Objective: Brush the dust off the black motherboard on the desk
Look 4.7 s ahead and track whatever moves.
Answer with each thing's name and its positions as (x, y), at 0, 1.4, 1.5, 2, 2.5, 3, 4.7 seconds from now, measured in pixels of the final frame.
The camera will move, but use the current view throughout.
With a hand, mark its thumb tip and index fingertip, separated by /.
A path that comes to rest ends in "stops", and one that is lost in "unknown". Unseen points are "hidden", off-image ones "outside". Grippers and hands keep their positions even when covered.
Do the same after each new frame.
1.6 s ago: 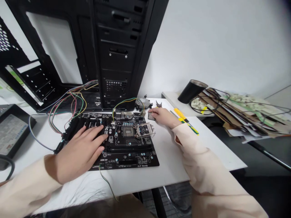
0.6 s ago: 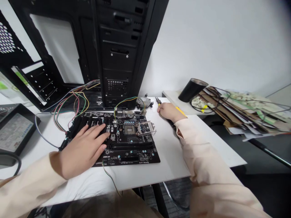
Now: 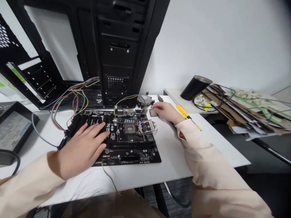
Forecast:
thin green and yellow jumper wire: (111, 179) (111, 179) (111, 179) (111, 179) (111, 179) (105, 192) (92, 172)
left hand: (105, 143)/(110, 133) (109, 147)/(113, 141) (109, 147)/(113, 141) (108, 148)/(113, 140) (97, 177)/(101, 156) (104, 182)/(102, 153) (97, 190)/(103, 190)
right hand: (155, 109)/(151, 109) (156, 146)/(153, 142) (155, 148)/(153, 141) (157, 146)/(156, 146) (107, 162)/(105, 159) (101, 155)/(98, 158) (178, 124)/(173, 119)

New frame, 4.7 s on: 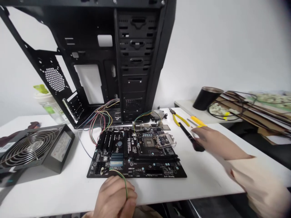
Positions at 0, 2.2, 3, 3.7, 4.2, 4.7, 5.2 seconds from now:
thin green and yellow jumper wire: (125, 180) hidden hidden (195, 141) stops
yellow, green and blue cooler fan cable: (143, 114) (143, 114) (143, 114) (143, 117) (143, 116) (146, 109) (170, 94)
left hand: (131, 196)/(135, 198) (118, 195)/(124, 186) (126, 189)/(130, 177) (146, 182)/(135, 154) (137, 182)/(135, 155) stops
right hand: (197, 136)/(191, 132) (188, 125)/(191, 122) unknown

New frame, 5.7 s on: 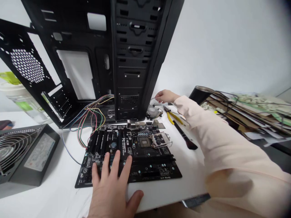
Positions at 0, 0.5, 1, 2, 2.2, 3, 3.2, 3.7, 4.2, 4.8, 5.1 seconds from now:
yellow, green and blue cooler fan cable: (154, 99) (160, 109) (160, 109) (160, 109) (160, 109) (160, 109) (160, 109) (160, 109) (160, 109) hidden hidden
blue and white case wire: (63, 137) (63, 137) (63, 137) (63, 137) (63, 137) (70, 139) (67, 139) (67, 136) (39, 153) stops
left hand: (132, 187)/(129, 156) (131, 184)/(130, 157) (125, 176)/(125, 157) unknown
right hand: (154, 98)/(155, 98) (164, 98)/(161, 93) (174, 136)/(170, 131) (187, 152)/(186, 148) (187, 155)/(185, 153) outside/(100, 195) outside/(99, 196) outside/(99, 200) outside (101, 128)/(99, 128) (98, 126)/(94, 127)

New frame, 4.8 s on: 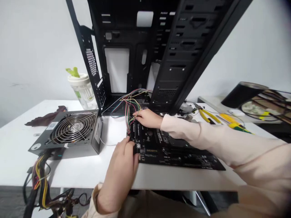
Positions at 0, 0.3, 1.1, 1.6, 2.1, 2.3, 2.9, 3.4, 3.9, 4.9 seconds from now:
right hand: (136, 117)/(133, 117) (133, 115)/(128, 116) (128, 116)/(126, 119) (127, 115)/(127, 117) (129, 116)/(128, 118) (129, 116)/(128, 117) (130, 116)/(128, 117) (127, 116)/(127, 117) stops

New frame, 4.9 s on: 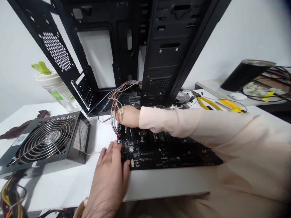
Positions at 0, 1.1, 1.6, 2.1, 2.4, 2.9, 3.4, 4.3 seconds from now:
left hand: (122, 157)/(123, 146) (121, 158)/(122, 150) (121, 158)/(123, 150) (123, 160)/(124, 151) (123, 161)/(124, 151) stops
right hand: (117, 115)/(116, 116) (117, 113)/(117, 115) (113, 115)/(112, 114) (114, 122)/(115, 119) (114, 121)/(116, 119) (115, 124)/(114, 126) (105, 107)/(105, 103) (115, 108)/(120, 111)

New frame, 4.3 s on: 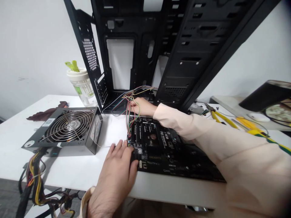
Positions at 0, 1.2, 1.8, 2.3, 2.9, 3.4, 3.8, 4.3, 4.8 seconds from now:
right hand: (127, 108)/(132, 112) (127, 117)/(128, 117) (131, 124)/(129, 125) (132, 118)/(129, 121) (140, 116)/(138, 110) (132, 116)/(133, 111) (144, 120)/(142, 116) (132, 125)/(130, 128) (131, 122)/(130, 127)

